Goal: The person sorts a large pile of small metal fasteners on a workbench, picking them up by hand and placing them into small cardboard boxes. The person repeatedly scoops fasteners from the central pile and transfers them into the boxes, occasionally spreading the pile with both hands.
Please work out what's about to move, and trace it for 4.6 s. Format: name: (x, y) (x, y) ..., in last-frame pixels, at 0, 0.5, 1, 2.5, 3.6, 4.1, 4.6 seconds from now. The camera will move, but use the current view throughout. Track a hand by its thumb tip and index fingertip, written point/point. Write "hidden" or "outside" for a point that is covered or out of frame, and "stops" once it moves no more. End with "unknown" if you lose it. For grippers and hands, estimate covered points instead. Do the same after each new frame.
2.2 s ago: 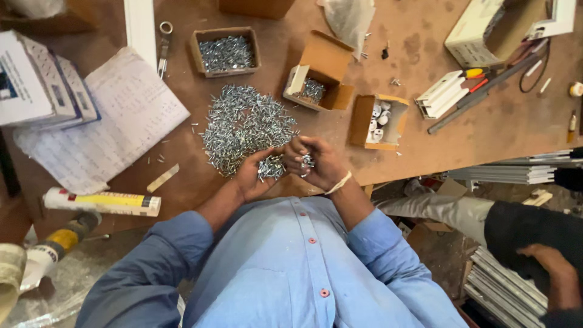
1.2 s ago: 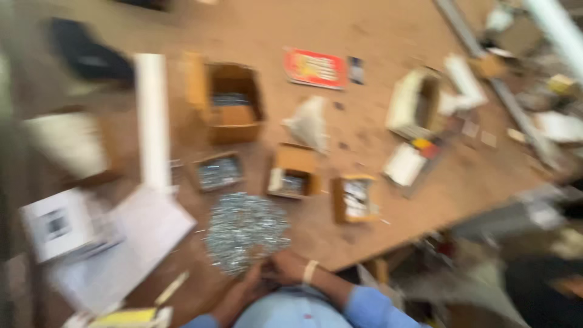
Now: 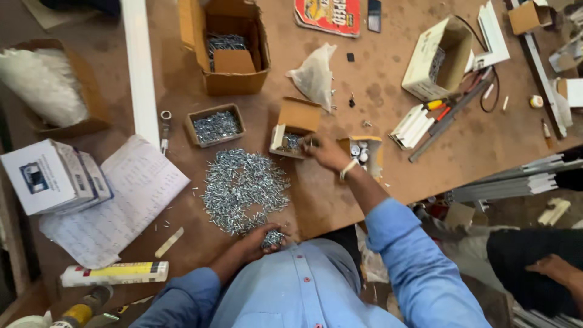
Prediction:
handful of small silver screws: (273, 239) (272, 238) (269, 239) (269, 207) (268, 210) (268, 209) (264, 208)
small bunch of silver screws: (311, 143) (317, 126) (312, 128) hidden hidden hidden hidden
left hand: (281, 222)/(289, 231) (278, 222)/(289, 231) (275, 222)/(287, 230) (258, 192)/(277, 177) (259, 194)/(279, 181) (261, 193)/(279, 178) (253, 193)/(274, 189)
right hand: (301, 145)/(297, 143) (309, 129)/(310, 124) (305, 130)/(306, 124) (283, 191)/(268, 185) (285, 193)/(271, 191) (285, 192)/(272, 188) (283, 194)/(275, 192)

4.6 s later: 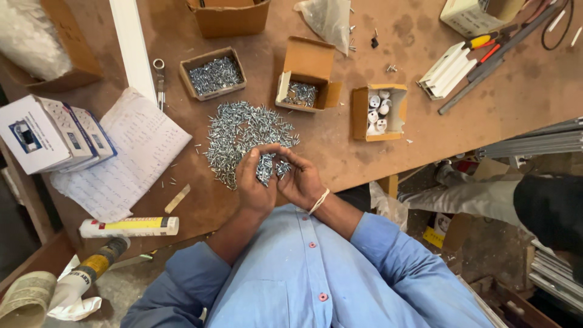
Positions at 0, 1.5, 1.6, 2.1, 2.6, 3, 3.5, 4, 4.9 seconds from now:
handful of small silver screws: (268, 168) (292, 164) (292, 162) (291, 153) (295, 151) (279, 152) (267, 160) (241, 221) (245, 240)
left hand: (253, 152)/(277, 148) (288, 154)/(278, 126) (291, 161)/(280, 128) (281, 157)/(265, 127) (264, 140)/(284, 116) (273, 132)/(292, 114) (260, 141)/(277, 136) (246, 198)/(266, 205) (251, 209)/(277, 221)
right hand: (290, 152)/(281, 150) (285, 148)/(271, 146) (288, 147)/(273, 145) (302, 138)/(286, 135) (335, 142)/(297, 134) (317, 158)/(288, 138) (302, 149)/(297, 143) (309, 167)/(298, 165) (330, 170)/(322, 170)

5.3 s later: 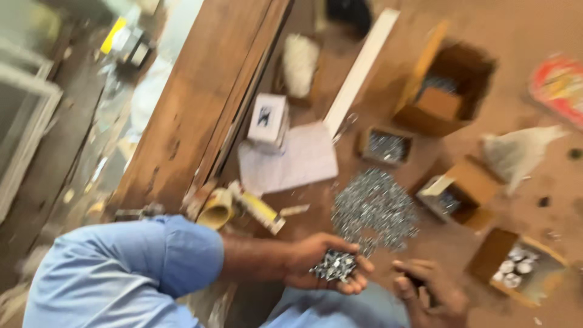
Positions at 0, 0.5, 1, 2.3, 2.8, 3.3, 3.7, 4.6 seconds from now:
handful of small silver screws: (335, 265) (323, 274) hidden (385, 251) (342, 233) (346, 234) (369, 244) (415, 248)
left hand: (354, 246)/(367, 269) (338, 254)/(347, 268) (295, 247)/(308, 255) (394, 239)/(404, 253) (347, 221)/(357, 230) (350, 220)/(361, 230) (372, 228)/(386, 236) (425, 234)/(429, 241)
right hand: (399, 276)/(401, 264) (324, 298)/(341, 255) (324, 276)/(327, 266) (446, 254)/(448, 246) (480, 204)/(483, 198) (511, 208)/(519, 198) (432, 243)/(434, 231) (419, 226)/(408, 219)

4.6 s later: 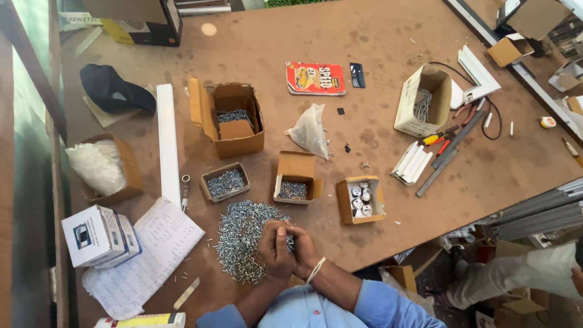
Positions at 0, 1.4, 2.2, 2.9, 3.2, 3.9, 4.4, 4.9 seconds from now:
handful of small silver screws: (290, 242) (315, 242) (289, 247) (280, 255) (282, 256) (274, 261) (264, 257) (275, 250)
left hand: (281, 229)/(288, 232) (276, 217)/(273, 205) (287, 227)/(306, 222) (281, 237)/(299, 230) (281, 238)/(298, 233) (273, 245)/(288, 241) (264, 241)/(278, 236) (269, 231)/(287, 224)
right hand: (286, 223)/(277, 224) (312, 224)/(312, 230) (293, 232)/(284, 238) (282, 248)/(283, 241) (296, 243)/(293, 242) (312, 189)/(302, 181) (308, 184)/(310, 180) (270, 259)/(272, 236)

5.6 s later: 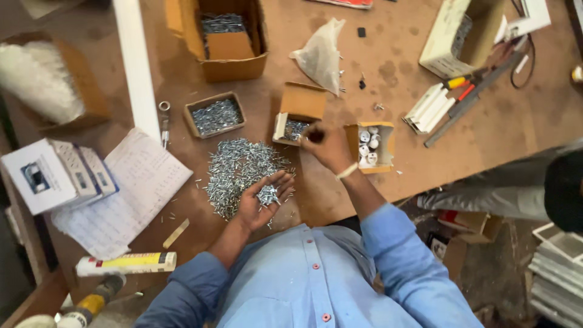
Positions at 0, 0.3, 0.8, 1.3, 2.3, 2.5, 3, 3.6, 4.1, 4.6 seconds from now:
handful of small silver screws: (268, 194) (259, 198) (257, 199) (255, 200) (270, 204) (271, 204) (267, 208) stops
right hand: (301, 140)/(305, 135) (298, 124)/(300, 119) (300, 121)/(301, 114) (304, 129)/(299, 122) (280, 204)/(279, 198) (296, 192)/(291, 190) (307, 167)/(298, 157) (308, 123)/(307, 119) (312, 124)/(305, 117) (315, 129)/(302, 110)

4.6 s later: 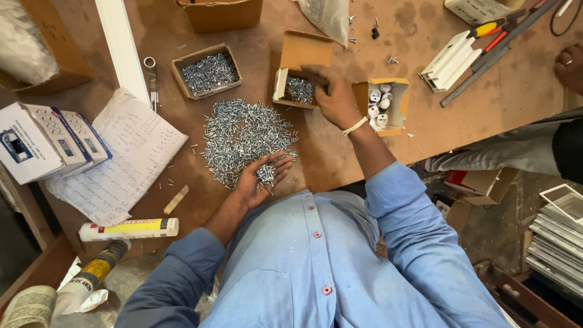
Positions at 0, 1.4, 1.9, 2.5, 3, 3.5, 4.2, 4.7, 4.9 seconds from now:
handful of small silver screws: (265, 174) hidden (284, 179) (273, 163) (263, 171) hidden hidden (262, 166) (270, 160)
left hand: (265, 155)/(283, 153) (298, 164)/(300, 170) (301, 172)/(307, 169) (269, 154)/(276, 140) (260, 148)/(275, 149) (266, 148)/(279, 146) (263, 155)/(279, 146) (263, 145)/(282, 146) (266, 144)/(282, 142)
right hand: (319, 87)/(305, 65) (287, 151)/(266, 164) (280, 157)/(265, 165) (277, 149)/(276, 159) (266, 170)/(266, 160) (270, 177)/(262, 166) (267, 181)/(259, 169) (270, 166)/(266, 160) (278, 151)/(278, 143)

